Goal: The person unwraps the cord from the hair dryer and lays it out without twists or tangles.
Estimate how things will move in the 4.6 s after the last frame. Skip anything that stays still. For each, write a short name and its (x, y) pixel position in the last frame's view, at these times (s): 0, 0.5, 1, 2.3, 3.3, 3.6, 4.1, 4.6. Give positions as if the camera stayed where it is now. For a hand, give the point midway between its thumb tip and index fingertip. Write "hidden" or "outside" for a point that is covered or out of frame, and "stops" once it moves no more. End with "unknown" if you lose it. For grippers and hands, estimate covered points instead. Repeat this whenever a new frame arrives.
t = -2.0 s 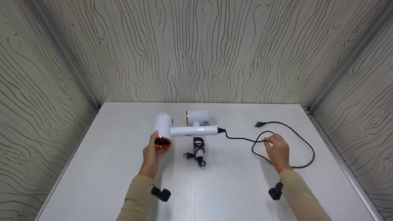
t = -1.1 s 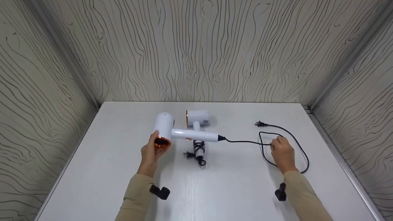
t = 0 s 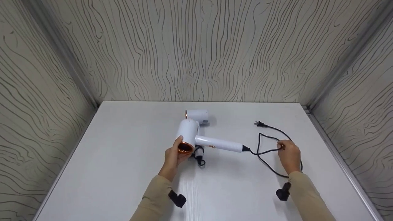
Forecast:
white hair dryer with black cord: (203, 141) (216, 146) (225, 150) (231, 156) (233, 157) (234, 157) (234, 155) (235, 154)
left hand: (187, 145) (202, 149) (210, 151) (220, 155) (220, 157) (222, 157) stops
right hand: (283, 149) (286, 154) (289, 158) (272, 158) (265, 162) (263, 164) (260, 168) (260, 168)

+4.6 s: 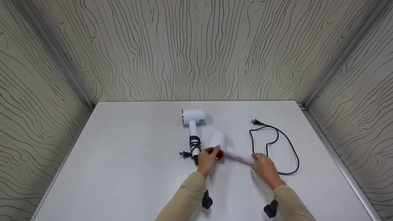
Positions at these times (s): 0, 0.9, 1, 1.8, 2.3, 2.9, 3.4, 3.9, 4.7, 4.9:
white hair dryer with black cord: (232, 152) (230, 151) (230, 151) (230, 142) (229, 135) (228, 127) (227, 124) stops
left hand: (219, 153) (213, 150) (212, 150) (212, 161) (214, 169) (215, 170) (217, 171) stops
right hand: (257, 166) (259, 165) (259, 166) (256, 164) (249, 160) (240, 152) (236, 147) (234, 147) (239, 158) (237, 163)

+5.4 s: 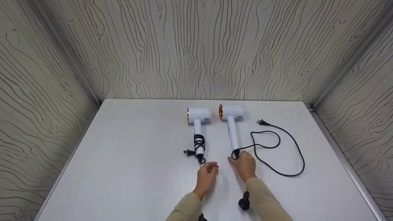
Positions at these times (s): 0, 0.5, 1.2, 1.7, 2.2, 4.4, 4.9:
left hand: (222, 171) (223, 172) (228, 170) (241, 164) (241, 161) (233, 161) (235, 162)
right hand: (239, 163) (240, 164) (243, 163) (242, 162) (243, 163) (339, 157) (327, 147)

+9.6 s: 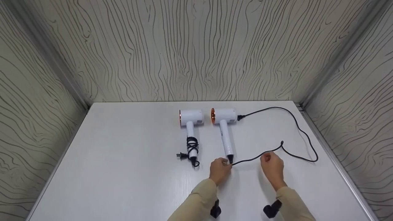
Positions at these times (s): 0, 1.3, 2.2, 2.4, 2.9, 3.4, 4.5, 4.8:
left hand: (234, 169) (170, 166) (151, 170) stops
right hand: (267, 161) (212, 160) (203, 149) (202, 148) (194, 150) (197, 151) (203, 146) (204, 146)

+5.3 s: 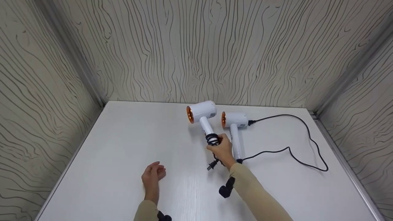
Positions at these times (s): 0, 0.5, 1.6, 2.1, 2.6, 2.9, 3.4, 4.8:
white hair dryer with black cord: (206, 124) (204, 125) (199, 133) (194, 140) (189, 148) (187, 151) (185, 154) (180, 154)
left hand: (164, 169) (164, 168) (163, 156) (164, 153) (169, 155) (171, 156) (171, 159) (165, 158)
right hand: (216, 147) (218, 148) (218, 152) (215, 156) (211, 162) (210, 164) (209, 167) (222, 151)

